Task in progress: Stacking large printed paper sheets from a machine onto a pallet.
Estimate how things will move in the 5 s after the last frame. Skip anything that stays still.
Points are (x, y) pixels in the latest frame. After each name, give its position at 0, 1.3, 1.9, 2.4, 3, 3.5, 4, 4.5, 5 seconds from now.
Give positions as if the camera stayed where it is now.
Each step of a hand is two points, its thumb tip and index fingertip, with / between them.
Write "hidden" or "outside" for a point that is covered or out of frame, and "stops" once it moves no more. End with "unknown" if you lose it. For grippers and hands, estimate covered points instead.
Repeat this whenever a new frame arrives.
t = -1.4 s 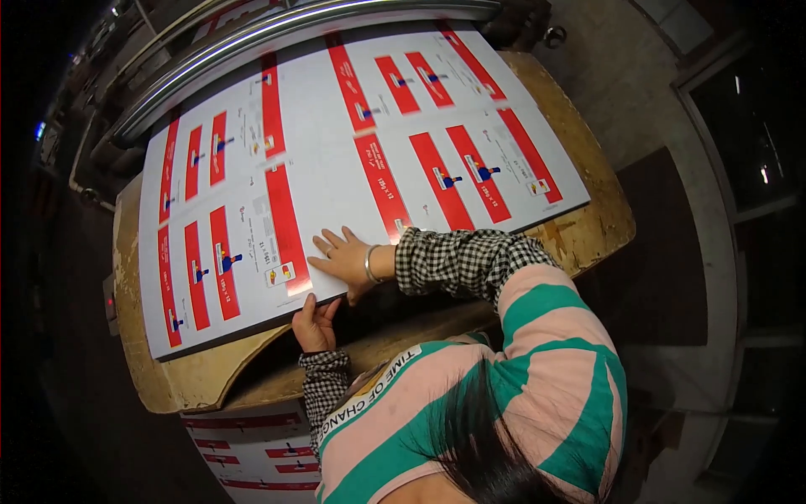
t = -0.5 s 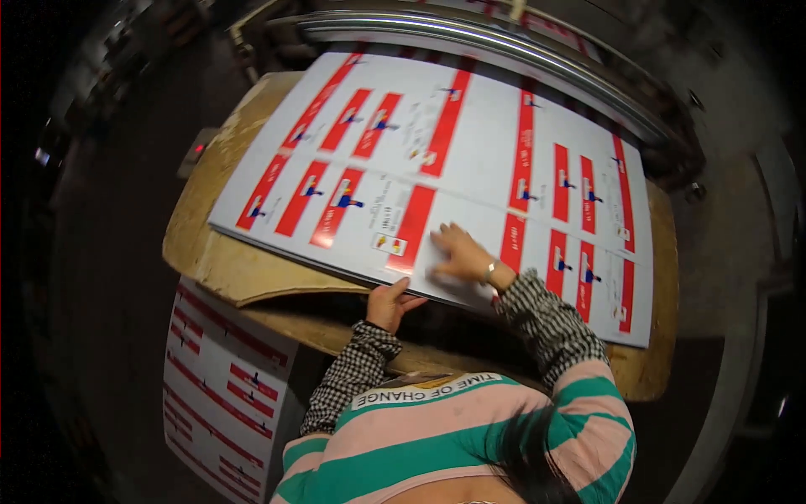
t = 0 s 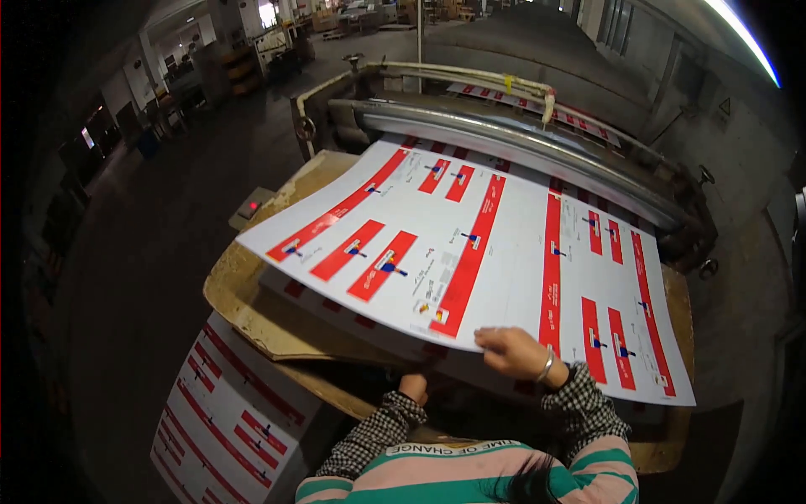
red and white printed sheet: hidden (516, 242) (523, 220) hidden hidden hidden hidden hidden hidden
red and white printed sheet: hidden hidden (502, 284) (511, 257) hidden hidden hidden hidden hidden
red and white printed sheet: hidden hidden hidden hidden (507, 264) (511, 247) (529, 185) (529, 185) hidden
red and white printed sheet: hidden hidden hidden hidden hidden hidden (513, 274) (514, 243) (524, 189)
left hand: (427, 366)/(431, 357) (429, 355)/(436, 353) (442, 360)/(448, 360) (434, 354)/(444, 350) (436, 354)/(447, 351) (429, 357)/(439, 358) (436, 366)/(444, 362) (432, 358)/(439, 351) (436, 361)/(440, 354)
right hand: (485, 355)/(481, 348) (481, 370)/(476, 357) (477, 369)/(469, 337) (484, 365)/(475, 351) (487, 350)/(482, 343) (478, 362)/(474, 358) (476, 368)/(469, 336) (476, 369)/(469, 358) (470, 380)/(464, 339)

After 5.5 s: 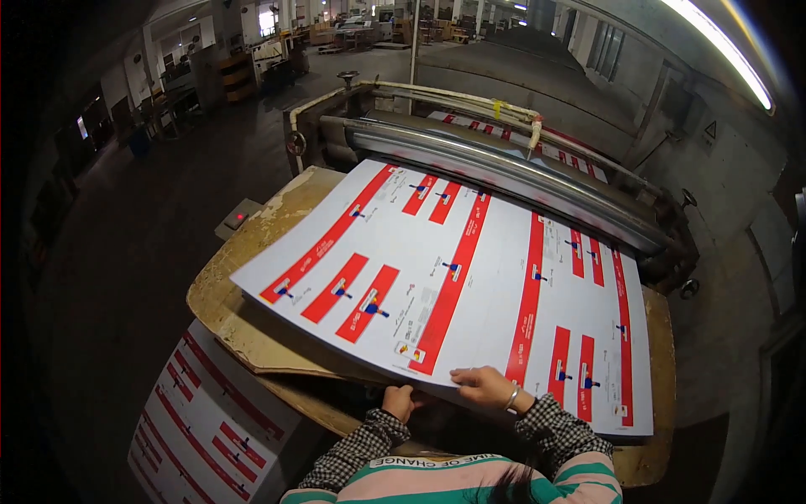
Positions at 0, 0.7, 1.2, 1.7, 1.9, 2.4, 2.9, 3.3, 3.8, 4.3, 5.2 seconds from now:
red and white printed sheet: (494, 275) (508, 217) (508, 217) hidden hidden hidden hidden hidden hidden hidden hidden
red and white printed sheet: hidden (499, 290) (493, 278) (512, 222) (512, 222) (512, 222) hidden hidden hidden hidden hidden
red and white printed sheet: hidden hidden hidden (494, 300) (494, 300) (505, 292) (491, 278) (502, 242) hidden hidden hidden
red and white printed sheet: hidden hidden hidden hidden hidden hidden (385, 356) (385, 356) (492, 279) (505, 249) (505, 249)
red and white printed sheet: hidden hidden hidden hidden hidden hidden hidden hidden hidden (481, 329) (502, 248)
left hand: (416, 385)/(420, 379) (420, 386)/(427, 383) (414, 383)/(420, 377) (419, 382)/(426, 376) (419, 374)/(424, 370) (427, 378)/(433, 374) (431, 396)/(430, 378) stops
right hand: (462, 391)/(456, 382) (459, 387)/(451, 376) (456, 389)/(448, 380) (447, 397)/(439, 359) (446, 395)/(441, 359) (463, 368)/(466, 368) (463, 364)/(464, 363) (458, 388)/(454, 355) (457, 388)/(452, 378) (447, 403)/(442, 359) (454, 352)/(464, 341)

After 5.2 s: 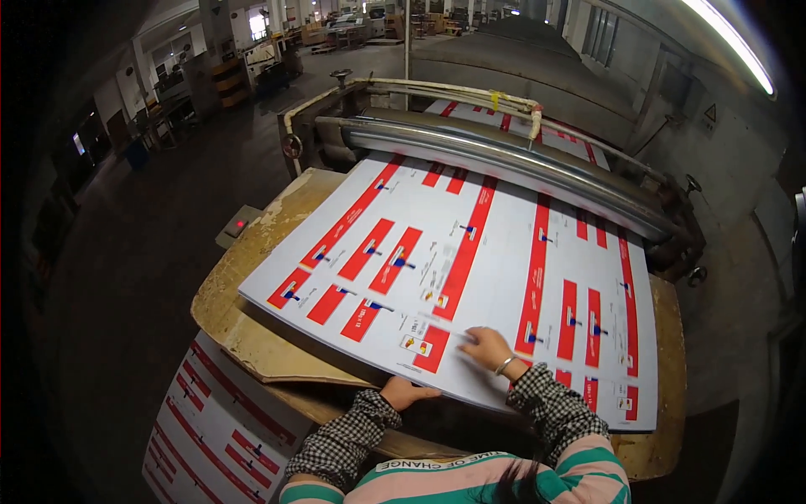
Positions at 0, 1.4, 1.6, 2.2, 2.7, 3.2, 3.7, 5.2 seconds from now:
red and white printed sheet: hidden (492, 285) (494, 267) (502, 239) (507, 205) (507, 205) hidden hidden
red and white printed sheet: hidden hidden hidden (391, 335) (490, 273) (503, 258) (511, 214) hidden
red and white printed sheet: hidden hidden hidden hidden hidden (381, 349) (495, 276) (515, 124)
right hand: (460, 348)/(469, 336) (453, 383)/(448, 355) (464, 366)/(462, 361) (458, 342)/(472, 337) (464, 364)/(463, 361) (459, 356)/(460, 348) (460, 373)/(458, 366) (460, 384)/(451, 378)

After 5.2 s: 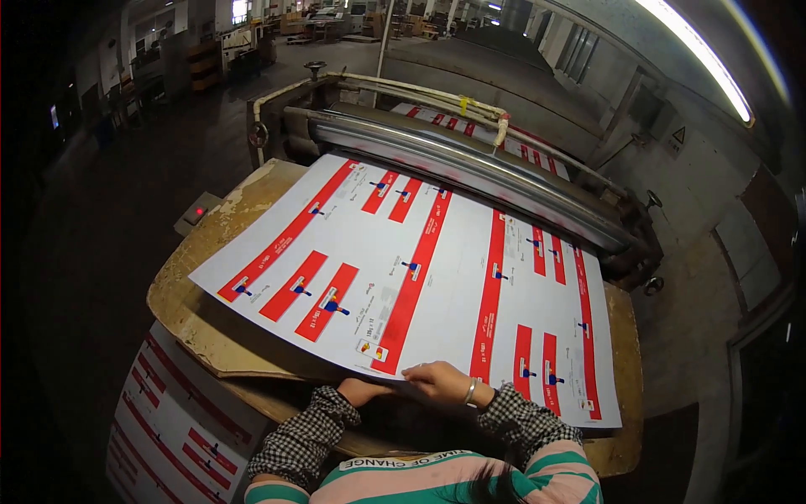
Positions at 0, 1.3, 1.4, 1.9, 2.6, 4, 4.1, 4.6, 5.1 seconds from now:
red and white printed sheet: (456, 271) (478, 144) (478, 144) hidden hidden hidden hidden hidden hidden
red and white printed sheet: hidden (454, 272) (451, 271) (467, 222) (467, 222) hidden hidden hidden hidden
red and white printed sheet: hidden hidden hidden (448, 291) (457, 249) hidden hidden hidden hidden
red and white printed sheet: hidden hidden hidden hidden hidden (434, 317) (434, 317) (451, 272) (463, 233)
right hand: (416, 384)/(407, 378) (416, 381)/(408, 372) (416, 374)/(410, 365) (406, 389)/(399, 356) (411, 345)/(414, 335) (398, 386)/(397, 347) (399, 386)/(396, 349) (411, 380)/(405, 374) (398, 392)/(395, 350)

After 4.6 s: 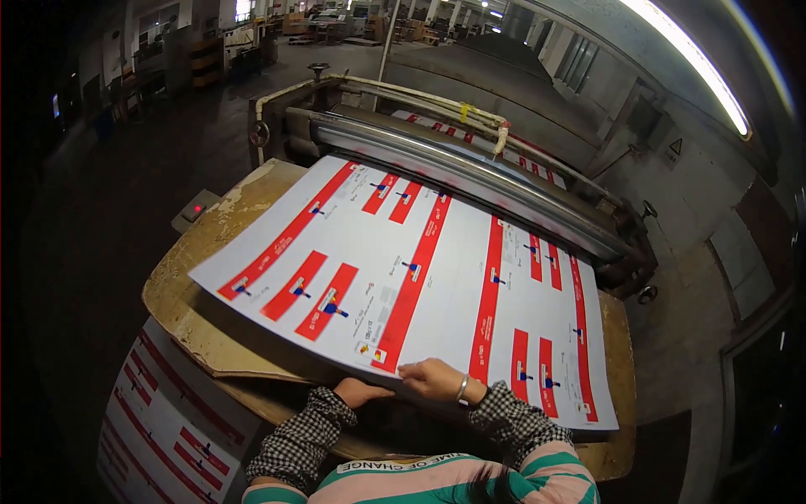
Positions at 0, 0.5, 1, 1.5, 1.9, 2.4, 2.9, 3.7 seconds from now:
red and white printed sheet: (453, 275) (463, 237) hidden hidden hidden hidden hidden hidden
red and white printed sheet: hidden (437, 329) (452, 272) (461, 242) (469, 217) (469, 217) hidden hidden
red and white printed sheet: hidden hidden hidden (348, 333) (451, 278) (451, 279) (452, 277) (476, 211)
right hand: (409, 383)/(403, 377) (395, 394)/(393, 353) (414, 372)/(405, 365) (407, 342)/(417, 335) (409, 382)/(400, 363) (404, 389)/(398, 362) (406, 384)/(400, 377) (415, 350)/(410, 346)

